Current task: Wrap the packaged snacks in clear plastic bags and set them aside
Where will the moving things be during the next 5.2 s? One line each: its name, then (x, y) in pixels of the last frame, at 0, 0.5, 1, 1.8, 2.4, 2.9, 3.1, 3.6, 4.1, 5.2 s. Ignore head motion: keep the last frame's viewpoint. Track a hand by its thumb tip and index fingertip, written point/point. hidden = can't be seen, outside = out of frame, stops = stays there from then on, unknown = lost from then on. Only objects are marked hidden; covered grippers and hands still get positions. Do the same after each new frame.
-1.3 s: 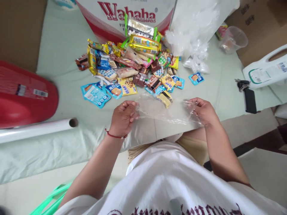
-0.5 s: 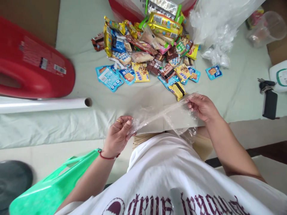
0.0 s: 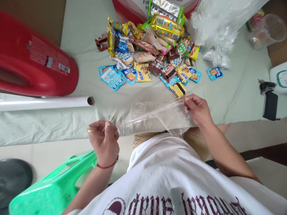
clear plastic bag: (155, 117) (163, 110) (177, 117) (153, 109) (163, 116) (205, 109) (201, 106) (202, 108) (154, 118) (158, 120)
left hand: (114, 121)/(114, 127) (160, 120)/(151, 113) (165, 118)/(160, 117) (124, 98)/(122, 103) (129, 95)/(140, 106) (165, 100)/(160, 109) (170, 101)/(172, 124) (178, 110)/(174, 114) (121, 132)/(115, 134) (153, 119)/(159, 107)
right hand: (184, 98)/(186, 102) (182, 116)/(186, 105) (194, 118)/(186, 114) (178, 94)/(179, 97) (183, 103)/(183, 105) (192, 103)/(190, 103) (194, 100)/(191, 100) (197, 101)/(193, 99) (180, 97)/(177, 96) (157, 107)/(155, 105)

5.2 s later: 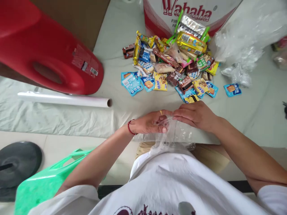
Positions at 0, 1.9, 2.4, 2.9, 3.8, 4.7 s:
clear plastic bag: (173, 133) (174, 119) (173, 114) (167, 119) (174, 122) (175, 119)
left hand: (169, 132)/(175, 119) (139, 114)/(145, 120) (140, 102)/(147, 103) (142, 102)/(148, 101) (159, 112)/(152, 101) (153, 103)/(152, 91)

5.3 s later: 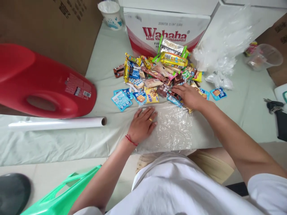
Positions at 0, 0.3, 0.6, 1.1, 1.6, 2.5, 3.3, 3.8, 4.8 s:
brown snack packet: (177, 94) (179, 87) (169, 91) (239, 91) (225, 90) (197, 88) (166, 126) (164, 128) (157, 130)
yellow snack packet: (191, 93) (191, 93) (191, 93) (191, 93) (191, 93) hidden (158, 129) hidden hidden
left hand: (155, 122)/(157, 113) (157, 122)/(159, 112) (156, 122)/(159, 112) (155, 121)/(158, 112) (154, 121)/(157, 112) (155, 120)/(158, 113) (152, 117)/(157, 112) (153, 117)/(157, 112) (145, 115)/(152, 111)
right hand: (179, 97)/(170, 91) (181, 95)/(174, 84) (171, 96)/(162, 85) (237, 86)/(236, 91) (220, 89)/(220, 90) (194, 94)/(196, 90) (165, 132)/(163, 118) (166, 134)/(160, 121) (158, 129)/(158, 113)

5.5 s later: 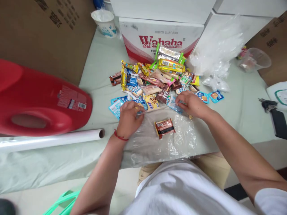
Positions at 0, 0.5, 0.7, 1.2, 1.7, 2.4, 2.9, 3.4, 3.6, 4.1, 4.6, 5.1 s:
clear plastic bag: (164, 139) (164, 137) (164, 138) (168, 138) (167, 140) (163, 139) (163, 126) (159, 124) (170, 124) (173, 121) stops
brown snack packet: (165, 128) (165, 128) (165, 128) (170, 125) (168, 124) (167, 124) (165, 124) (163, 123) (167, 123) stops
left hand: (142, 113)/(145, 112) (144, 126)/(149, 128) (139, 136)/(145, 139) (165, 130)/(175, 124) (162, 131)/(170, 130) (161, 128)/(171, 129) (155, 123)/(163, 130) unknown
right hand: (177, 104)/(176, 105) (186, 119)/(182, 121) (187, 125)/(182, 126) (179, 160)/(175, 151) (185, 148)/(181, 149) (174, 152)/(174, 155) (173, 115)/(173, 117) (171, 114)/(170, 116) (175, 112)/(175, 116) (204, 116)/(203, 116) (183, 123)/(179, 115) (182, 114)/(181, 106)

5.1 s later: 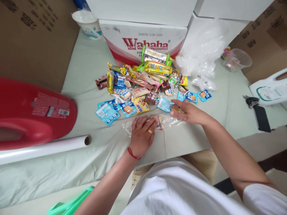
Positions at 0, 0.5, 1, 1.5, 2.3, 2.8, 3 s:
clear plastic bag: (161, 122) (161, 123) (141, 123) (139, 130) (146, 122) (148, 122) (152, 127)
brown snack packet: (158, 123) (158, 125) (148, 128) (139, 131) (146, 130) (151, 129) (153, 129)
left hand: (152, 130)/(160, 121) (154, 130)/(160, 122) (142, 130)/(151, 129) (129, 132)/(128, 133) (153, 132)/(146, 121) (158, 134)/(151, 122) (154, 132)/(153, 119)
right hand: (170, 115)/(170, 107) (171, 115)/(175, 117) (141, 124)/(137, 124) (139, 141)/(135, 128) (154, 136)/(145, 124) (159, 132)/(147, 119) (161, 135)/(149, 120)

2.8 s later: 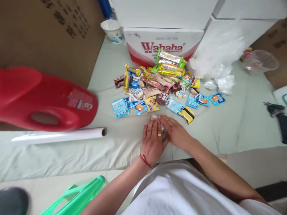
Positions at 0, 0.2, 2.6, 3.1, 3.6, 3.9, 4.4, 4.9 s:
clear plastic bag: (157, 121) (161, 126) (258, 59) stops
folded clear plastic bag: (226, 83) (226, 83) (226, 83) (226, 83) (228, 106) (225, 115) (185, 119) (187, 117)
right hand: (167, 132)/(156, 119) (169, 136)/(158, 119) (257, 81)/(252, 85) (232, 83)/(230, 84) (238, 109)/(238, 109) (231, 120)/(233, 119) (191, 121)/(190, 120) (204, 115)/(202, 109)

